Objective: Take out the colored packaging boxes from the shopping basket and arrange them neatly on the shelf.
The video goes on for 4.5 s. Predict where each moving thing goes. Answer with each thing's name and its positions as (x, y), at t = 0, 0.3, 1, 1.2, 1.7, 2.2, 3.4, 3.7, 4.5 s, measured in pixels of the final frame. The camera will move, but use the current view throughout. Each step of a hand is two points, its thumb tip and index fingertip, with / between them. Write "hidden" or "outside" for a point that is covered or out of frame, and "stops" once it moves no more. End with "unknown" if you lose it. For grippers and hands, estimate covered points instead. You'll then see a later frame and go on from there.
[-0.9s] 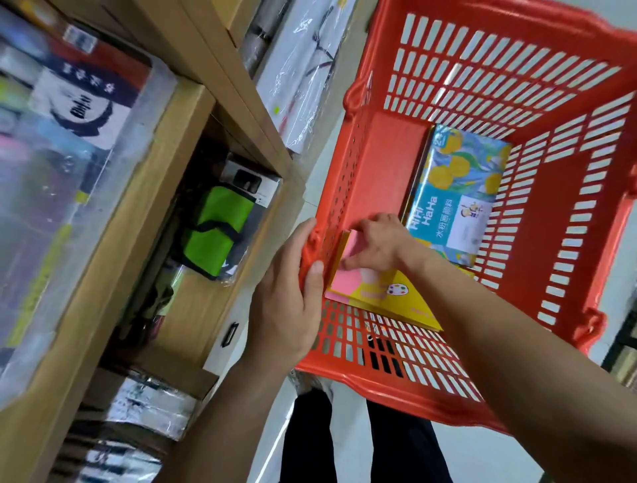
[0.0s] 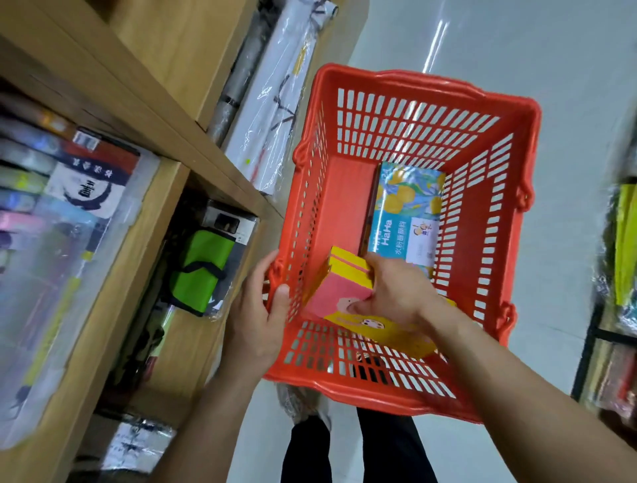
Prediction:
stack of yellow and pink paint boxes: (376, 309) (515, 248) (540, 299) (536, 297) (531, 293) hidden hidden hidden hidden
left hand: (282, 282)/(277, 252) (332, 260)/(324, 230) (396, 262)/(358, 235) (396, 252)/(358, 238) (392, 240)/(374, 226) unknown
right hand: (343, 309)/(364, 277) (523, 212)/(543, 196) (548, 263)/(549, 249) (556, 260)/(541, 247) (536, 249)/(542, 232) unknown

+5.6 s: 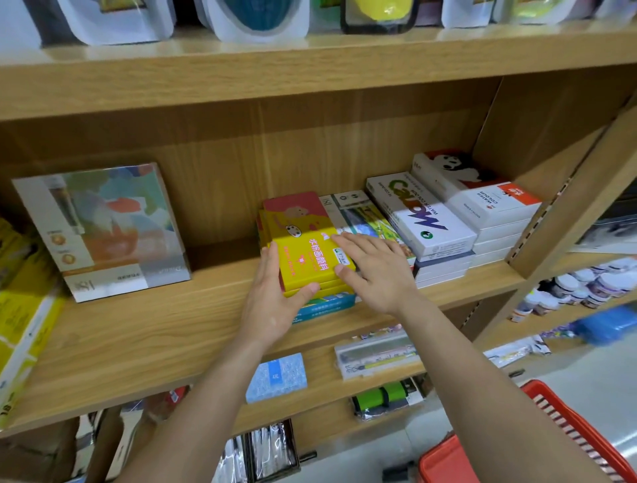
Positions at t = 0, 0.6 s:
left hand: (319, 282)/(275, 240) (297, 290)/(267, 247)
right hand: (338, 264)/(335, 236) (334, 274)/(347, 247)

